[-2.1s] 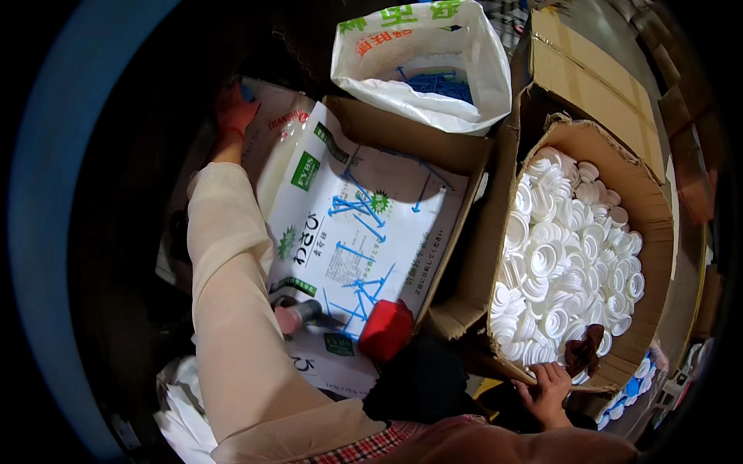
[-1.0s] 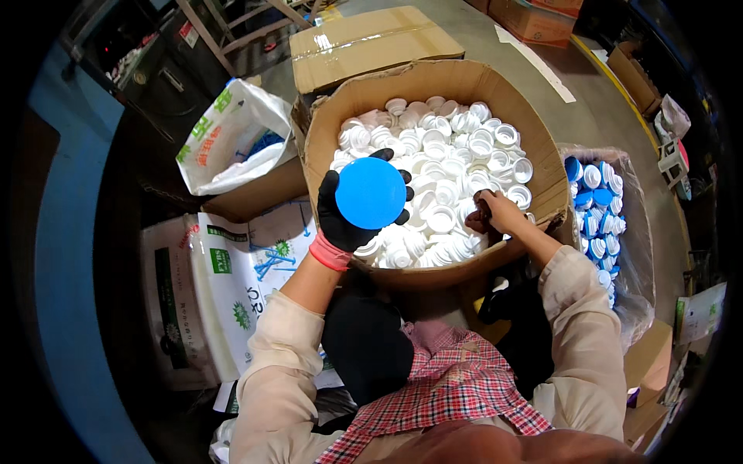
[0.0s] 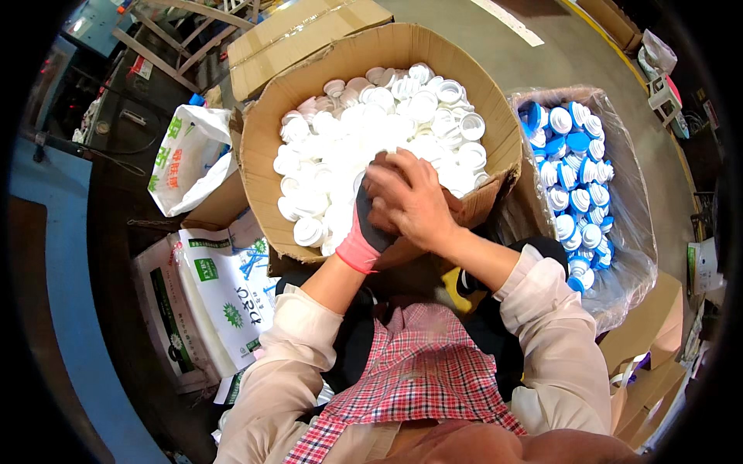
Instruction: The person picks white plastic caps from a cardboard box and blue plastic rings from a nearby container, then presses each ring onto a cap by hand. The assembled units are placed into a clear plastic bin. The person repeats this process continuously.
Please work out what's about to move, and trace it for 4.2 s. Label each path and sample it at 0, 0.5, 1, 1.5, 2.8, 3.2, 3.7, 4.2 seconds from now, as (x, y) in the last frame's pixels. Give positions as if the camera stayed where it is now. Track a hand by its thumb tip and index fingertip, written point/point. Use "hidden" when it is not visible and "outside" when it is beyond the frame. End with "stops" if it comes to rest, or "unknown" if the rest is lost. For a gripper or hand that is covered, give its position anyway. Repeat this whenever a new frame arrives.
brown cloth: (381, 191) (432, 167) (378, 198) (428, 167) (462, 180) stops
blue plastic lid: (351, 187) (353, 188) (355, 187) (358, 187) (360, 165) (377, 164) (372, 173) (374, 162)
white plastic cap: hidden hidden hidden hidden (446, 140) (424, 160) (394, 175) (389, 178)
left hand: (413, 197)/(413, 167) (363, 182)/(356, 180) (381, 206)/(375, 171) (319, 163)/(363, 152) (315, 149)/(364, 130) (339, 146)/(382, 127) (362, 173)/(378, 139) (380, 180)/(377, 143)
right hand: (385, 195)/(378, 170) (426, 138)/(440, 130) (347, 222)/(339, 188) (422, 159)/(430, 148) (469, 126)/(451, 119) (426, 195)/(418, 138) (393, 203)/(405, 148) (388, 207)/(397, 156)

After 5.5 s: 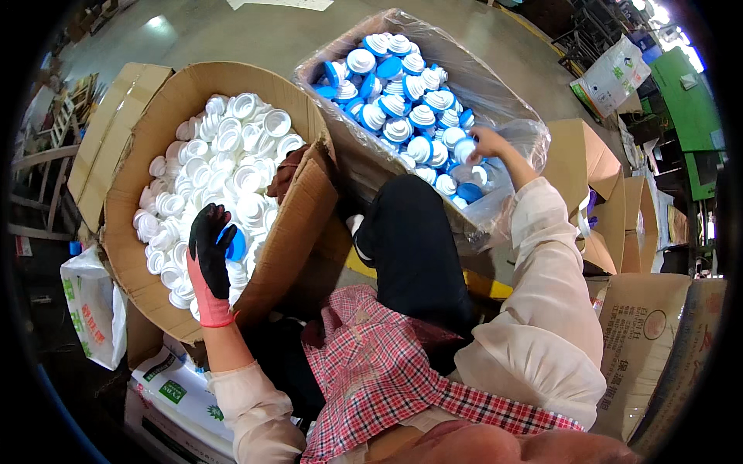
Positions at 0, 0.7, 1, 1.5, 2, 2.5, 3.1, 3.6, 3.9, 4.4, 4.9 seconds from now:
blue plastic lid: (231, 241) (231, 241) (231, 230) (177, 232) (162, 256) (165, 247) (191, 225) (215, 215) (216, 215) (218, 211) (211, 207)
white plastic cap: hidden hidden hidden hidden hidden hidden (195, 209) (207, 212) (198, 233) (196, 245) (189, 252)
left hand: (205, 224)/(211, 207) (149, 242)/(156, 226) (144, 254)/(150, 239) (123, 291)/(142, 255) (115, 310)/(124, 277) (113, 311)/(116, 267) (131, 274)/(142, 232) (190, 235)/(176, 214) (163, 252)/(172, 210) (200, 249)/(172, 220) (180, 268)/(170, 215)
right hand: (468, 159)/(468, 134) (335, 135)/(332, 122) (220, 244)/(214, 224) (148, 258)/(145, 245) (208, 198)/(188, 191) (195, 205)/(178, 194) (202, 201)/(182, 175) (229, 245)/(191, 195) (218, 257)/(182, 209) (209, 271)/(185, 224) (210, 271)/(190, 212)

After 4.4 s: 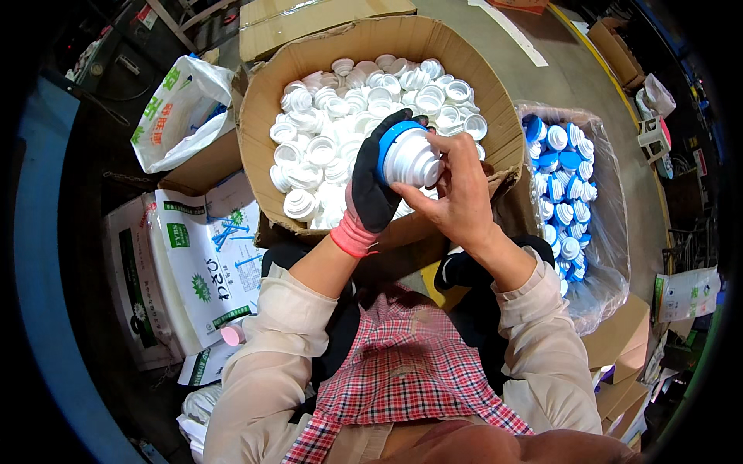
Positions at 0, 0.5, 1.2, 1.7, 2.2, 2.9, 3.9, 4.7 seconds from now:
blue plastic lid: (398, 147) (401, 140) (586, 228) hidden hidden hidden hidden hidden
blue plastic lid: (376, 180) (376, 180) (376, 180) (376, 180) (376, 180) (337, 130) (351, 136) (372, 140)
white plastic cap: (413, 160) (406, 159) (579, 232) hidden hidden hidden hidden hidden
left hand: (413, 166)/(403, 122) (399, 163)/(409, 117) (388, 149)/(403, 132) (396, 143)/(405, 135) (342, 118)/(355, 110) (261, 123)/(318, 105) (302, 112)/(348, 103) (318, 112)/(378, 99)
right hand: (402, 188)/(430, 139) (417, 190)/(425, 132) (571, 244)/(589, 219) (532, 299)/(541, 281) (429, 187)/(424, 175) (358, 120)/(360, 105) (401, 179)/(375, 161) (450, 173)/(443, 114)

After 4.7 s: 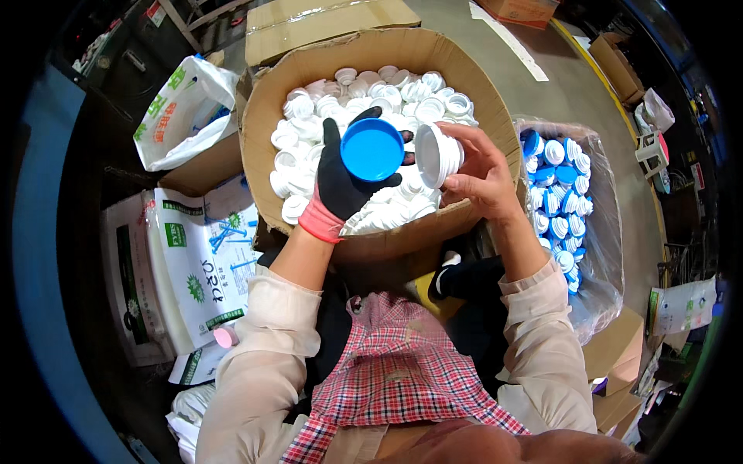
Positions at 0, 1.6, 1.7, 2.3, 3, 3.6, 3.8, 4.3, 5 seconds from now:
blue plastic lid: (371, 150) (396, 150) (401, 148) (407, 152) hidden hidden hidden hidden hidden
blue plastic lid: hidden hidden hidden hidden hidden hidden (252, 256) (276, 245) (258, 221)
white plastic cap: (438, 154) (397, 166) (401, 164) (425, 165) hidden hidden hidden hidden hidden
left hand: (320, 120)/(379, 110) (399, 178)/(394, 132) (398, 177)/(393, 137) (377, 164)/(389, 143) (401, 176)/(401, 172) (297, 137)/(300, 123) (207, 170)/(217, 163) (275, 254)/(266, 230) (256, 210)/(244, 201)
right hand: (446, 185)/(442, 127) (403, 192)/(410, 132) (405, 189)/(410, 134) (435, 186)/(441, 139) (564, 297)/(576, 288) (553, 241)/(557, 231) (457, 242)/(449, 221) (389, 250)/(383, 229) (403, 259)/(388, 238)

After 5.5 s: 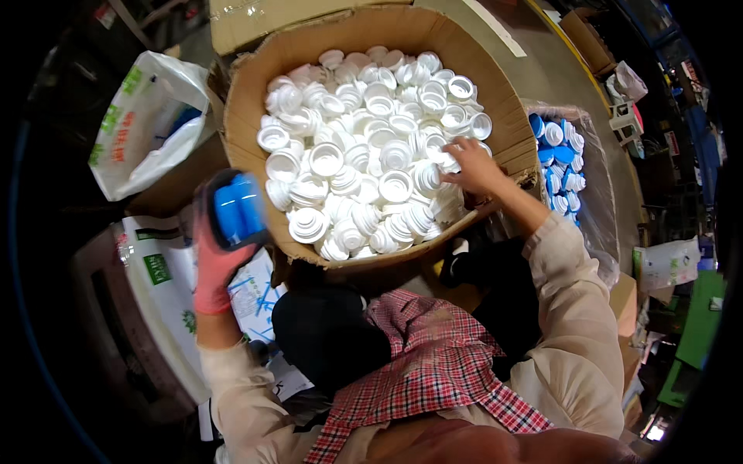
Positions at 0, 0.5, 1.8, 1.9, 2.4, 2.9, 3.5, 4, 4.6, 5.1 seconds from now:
brown cloth: (475, 195) (482, 171) (470, 200) (472, 199) (473, 194) (444, 196) (409, 222) stops
blue plastic lid: (245, 204) (351, 201) (336, 196) (338, 198) (389, 180) (381, 161) (368, 131) (388, 140) (402, 154) (429, 140)
blue plastic lid: (229, 213) (379, 161) (395, 184) stops
white plastic cap: hidden hidden hidden hidden hidden hidden hidden (442, 124) (501, 188) (476, 206)
left hand: (263, 235)/(228, 179) (377, 138)/(380, 140) (335, 193)/(331, 186) (334, 194)/(331, 181) (412, 175)/(409, 171) (420, 168)/(433, 170) (326, 119)/(382, 101) (347, 123)/(401, 111) (385, 125)/(425, 148) (463, 162)/(437, 106)
right hand: (448, 185)/(443, 159) (474, 168)/(472, 141) (484, 189)/(473, 169) (485, 189)/(473, 169) (471, 191)/(459, 169) (435, 197)/(429, 173) (448, 141)/(448, 138) (458, 126)/(464, 125) (495, 211)/(493, 178) (478, 230)/(468, 198)

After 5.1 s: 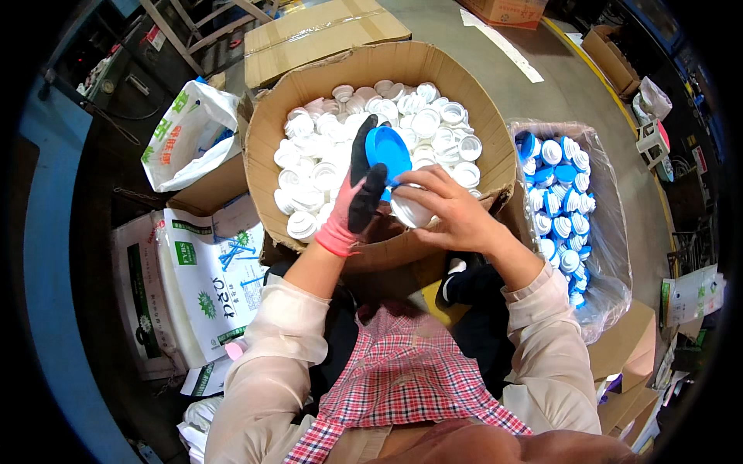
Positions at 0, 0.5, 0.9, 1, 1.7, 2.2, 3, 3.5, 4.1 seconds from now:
blue plastic lid: (388, 154) (381, 175) (379, 176) (380, 176) (408, 160) (567, 215) hidden hidden hidden
blue plastic lid: (387, 194) (387, 194) (387, 194) (387, 194) (387, 194) (387, 194) (387, 194) (373, 195) (327, 167)
white plastic cap: (412, 205) (400, 182) (395, 180) (396, 180) (410, 179) (564, 220) hidden hidden hidden
left hand: (380, 163)/(377, 124) (369, 154)/(400, 140) (378, 162)/(400, 141) (391, 174)/(398, 142) (398, 188)/(396, 160) (383, 167)/(390, 159) (376, 162)/(383, 157) (345, 144)/(354, 141) (280, 142)/(325, 132)
right hand: (420, 229)/(398, 196) (408, 211)/(401, 165) (409, 206)/(390, 170) (410, 206)/(389, 170) (417, 197)/(422, 154) (560, 230)/(576, 214) (576, 254)/(582, 258) (387, 192)/(387, 186) (392, 168)/(398, 141)

